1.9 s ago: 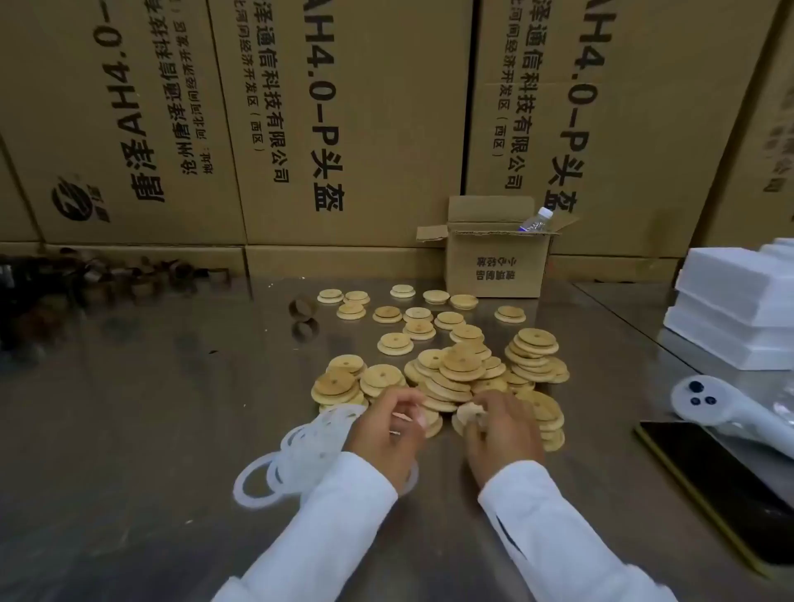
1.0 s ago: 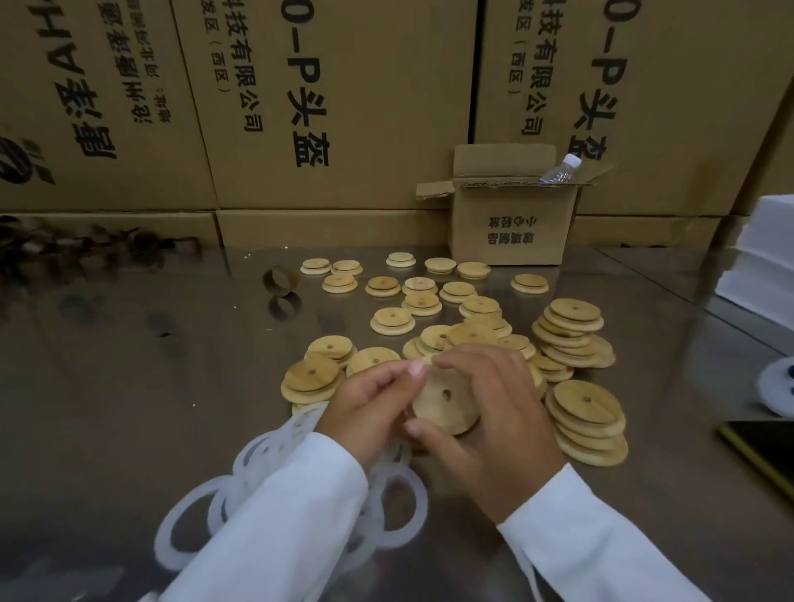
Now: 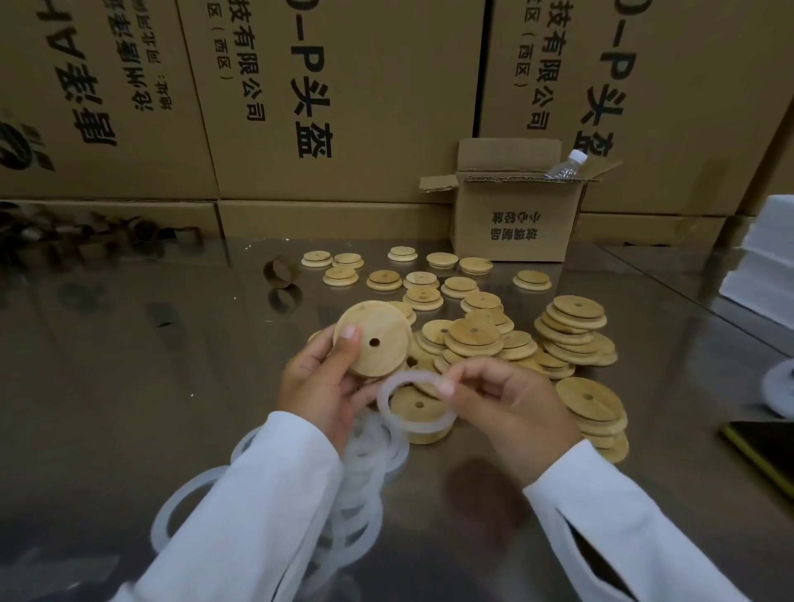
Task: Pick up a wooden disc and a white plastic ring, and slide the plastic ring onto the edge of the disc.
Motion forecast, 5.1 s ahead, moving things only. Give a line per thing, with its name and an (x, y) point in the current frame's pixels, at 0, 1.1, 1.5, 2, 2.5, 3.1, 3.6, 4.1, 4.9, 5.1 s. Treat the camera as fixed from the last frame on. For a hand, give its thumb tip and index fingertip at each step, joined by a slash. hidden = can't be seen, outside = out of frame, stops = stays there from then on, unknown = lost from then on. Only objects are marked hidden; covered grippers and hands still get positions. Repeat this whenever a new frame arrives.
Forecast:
wooden disc with center hole: (373, 340) (442, 389) (440, 386) (434, 383) (431, 378) (444, 388) (433, 385) (432, 379) (425, 389) (425, 381)
white plastic ring: (417, 401) (442, 384) (441, 383) (434, 381) (431, 378) (443, 388) (433, 385) (431, 379) (425, 389) (424, 381)
left hand: (354, 329)/(373, 320) (423, 373)/(440, 362) (423, 371)/(438, 357) (418, 371)/(430, 354) (415, 363)/(429, 353) (440, 397)/(440, 364) (439, 370)/(433, 358) (426, 373)/(422, 356) (420, 374)/(420, 364) (420, 375)/(416, 358)
right hand: (424, 394)/(436, 396) (467, 357)/(463, 358) (467, 359)/(464, 364) (462, 360)/(458, 363) (462, 357)/(460, 364) (466, 366)/(469, 369) (464, 359)/(461, 367) (457, 362)/(462, 369) (451, 369)/(455, 373) (452, 368)/(456, 374)

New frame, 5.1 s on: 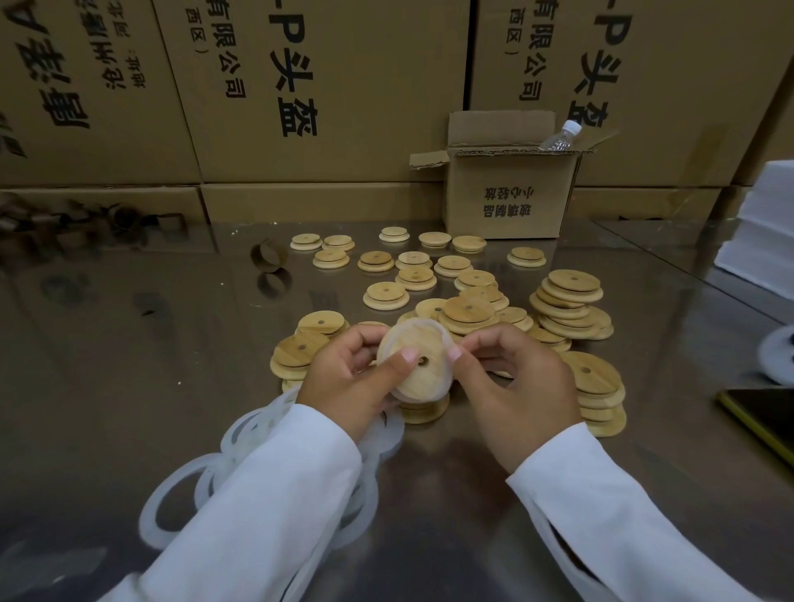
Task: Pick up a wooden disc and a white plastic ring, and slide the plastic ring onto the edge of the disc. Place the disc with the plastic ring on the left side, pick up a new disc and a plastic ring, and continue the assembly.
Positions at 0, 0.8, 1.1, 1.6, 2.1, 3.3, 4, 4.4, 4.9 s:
wooden disc with center hole: (418, 360) (423, 373) (418, 369) (417, 360) (412, 349) (316, 306) (231, 375) (215, 380) (215, 380)
white plastic ring: (417, 360) (424, 375) (418, 370) (416, 360) (414, 351) (316, 307) (231, 377) (215, 381) (215, 381)
wooden disc with center hole: (422, 406) (422, 406) (422, 406) (422, 406) (422, 406) (422, 406) (422, 406) (393, 405) (405, 385)
left hand: (413, 353)/(408, 337) (428, 366)/(426, 347) (417, 356)/(420, 339) (413, 349)/(411, 332) (400, 341)/(404, 316) (305, 299)/(298, 286) (211, 360)/(192, 373) (342, 337)/(348, 325) (355, 355)/(366, 356)
right hand: (446, 345)/(450, 351) (460, 348)/(463, 360) (450, 345)/(454, 356) (445, 346)/(451, 360) (451, 339)/(450, 348) (437, 376)/(435, 349) (407, 395)/(422, 381) (386, 391)/(416, 355) (403, 360)/(443, 332)

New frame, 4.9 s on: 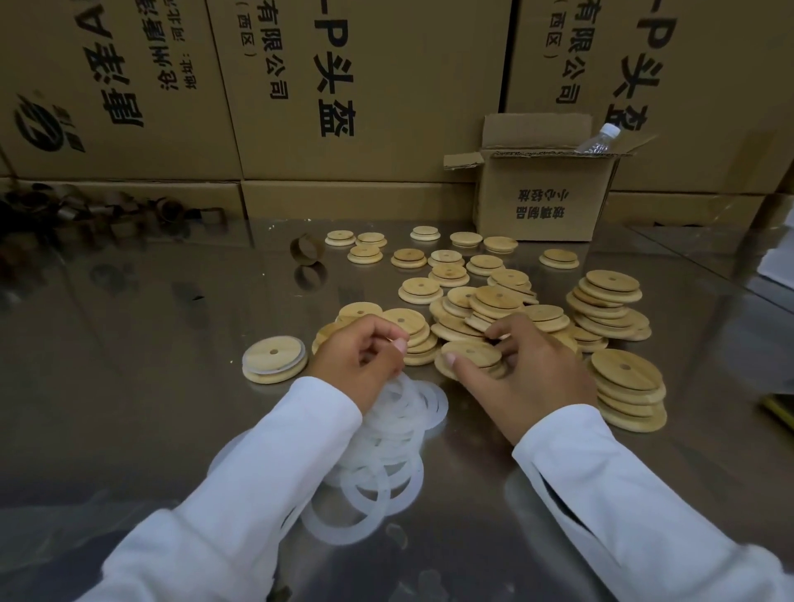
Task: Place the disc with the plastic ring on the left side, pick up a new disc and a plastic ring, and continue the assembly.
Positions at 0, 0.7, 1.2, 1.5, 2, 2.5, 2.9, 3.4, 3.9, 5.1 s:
wooden disc with center hole: (470, 357) (363, 308) (368, 307) (352, 298) (413, 330) (423, 333) (424, 335) (415, 327) (429, 333) (423, 345)
white plastic ring: hidden (384, 397) (398, 389) (408, 356) (420, 339) (418, 335) (418, 334) (412, 330) (422, 335) (416, 347)
left hand: (399, 341)/(411, 342) (350, 283)/(366, 282) (359, 289)/(374, 280) (340, 283)/(353, 273) (406, 322)/(419, 307) (403, 316)/(431, 313) (407, 328)/(424, 312) (396, 318)/(413, 308) (422, 349)/(415, 318) (420, 349)/(419, 329)
right hand: (446, 347)/(484, 324) (397, 358)/(403, 362) (413, 367)/(415, 369) (420, 334)/(419, 333) (435, 317)/(436, 314) (439, 312)/(439, 314) (442, 308)/(440, 311) (436, 313)/(439, 314) (450, 315)/(446, 321) (440, 315)/(442, 329)

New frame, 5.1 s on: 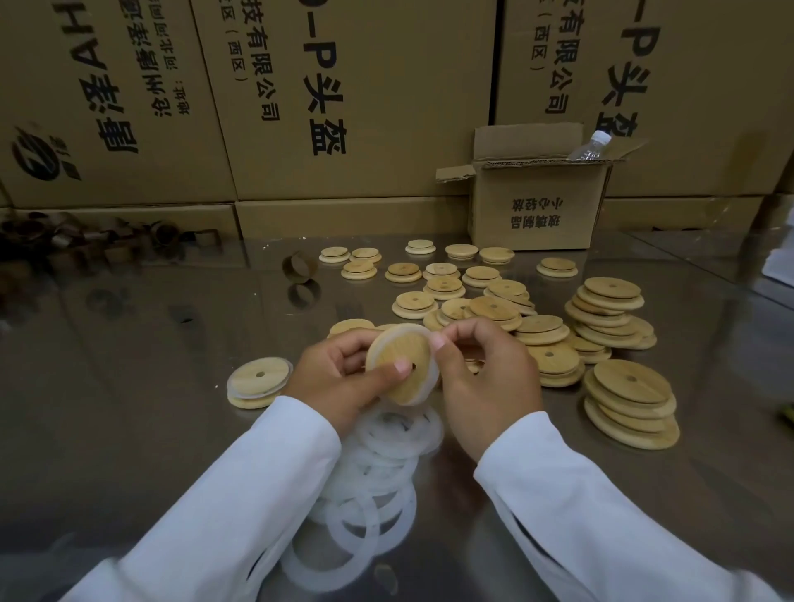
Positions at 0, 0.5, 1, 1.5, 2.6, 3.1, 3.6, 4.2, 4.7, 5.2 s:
wooden disc with center hole: (404, 365) (393, 355) (399, 363) (401, 363) (397, 365) (393, 360) stops
white plastic ring: (404, 365) (393, 355) (401, 363) (401, 363) (397, 365) (393, 360) stops
left hand: (410, 367)/(409, 346) (399, 354)/(401, 342) (404, 356)/(406, 349) (418, 360)/(402, 349) (400, 351)/(402, 348) (394, 348)/(395, 339) (392, 347)/(394, 341) (385, 344)/(388, 340) (387, 346)/(384, 341) (404, 346)/(386, 339)
right hand: (430, 330)/(432, 345) (420, 329)/(424, 342) (435, 333)/(440, 347) (430, 330)/(437, 348) (431, 335)/(436, 346) (416, 337)/(423, 347) (420, 343)/(424, 355) (420, 345)/(417, 352) (421, 342)/(418, 346) (425, 340)/(422, 347)

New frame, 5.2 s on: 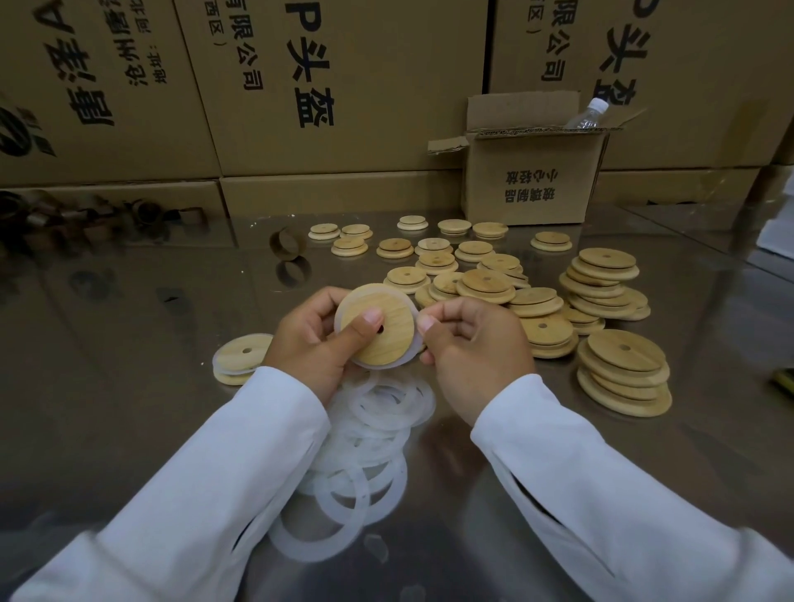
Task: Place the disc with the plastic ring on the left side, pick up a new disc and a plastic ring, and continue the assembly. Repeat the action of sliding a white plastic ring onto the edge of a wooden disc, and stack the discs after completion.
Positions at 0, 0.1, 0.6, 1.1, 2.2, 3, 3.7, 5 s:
wooden disc with center hole: (377, 326) (378, 327) (377, 330) (242, 309) hidden (237, 345) stops
white plastic ring: (380, 328) (381, 328) (378, 332) (242, 310) hidden (236, 349) stops
wooden disc with center hole: hidden hidden hidden (478, 313) (465, 299) (344, 289) (327, 281) (387, 330)
white plastic ring: hidden hidden hidden hidden (387, 398) (382, 394) (438, 268) (386, 324)
left hand: (394, 317)/(375, 310) (380, 317)/(375, 311) (385, 319)/(383, 310) (240, 287)/(229, 290) (272, 278)/(284, 277) (314, 277)/(342, 287) (297, 272)/(320, 270) (373, 313)/(397, 312)
right hand: (416, 311)/(412, 317) (418, 310)/(412, 316) (416, 310)/(412, 316) (471, 329)/(463, 295) (473, 294)/(481, 273) (381, 343)/(389, 350) (449, 268)/(451, 271) (411, 294)/(410, 305)

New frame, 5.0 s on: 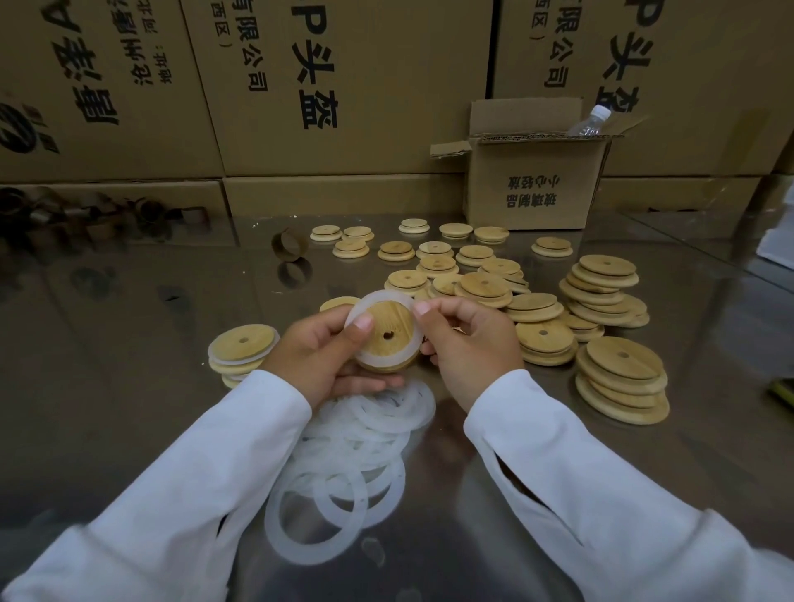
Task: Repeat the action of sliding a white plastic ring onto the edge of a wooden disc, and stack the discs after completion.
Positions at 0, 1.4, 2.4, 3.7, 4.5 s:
wooden disc with center hole: (387, 334) (385, 344) (375, 331) (375, 337) (367, 325)
white plastic ring: (386, 328) (381, 341) (373, 329) (374, 335) (370, 325)
left hand: (373, 317)/(398, 316) (386, 336)/(388, 310) (374, 321)/(372, 302) (377, 323)/(376, 310) (364, 313)/(361, 301)
right hand: (412, 298)/(411, 309) (407, 311)/(403, 315) (400, 306)/(406, 318) (406, 313)/(402, 323) (391, 313)/(397, 323)

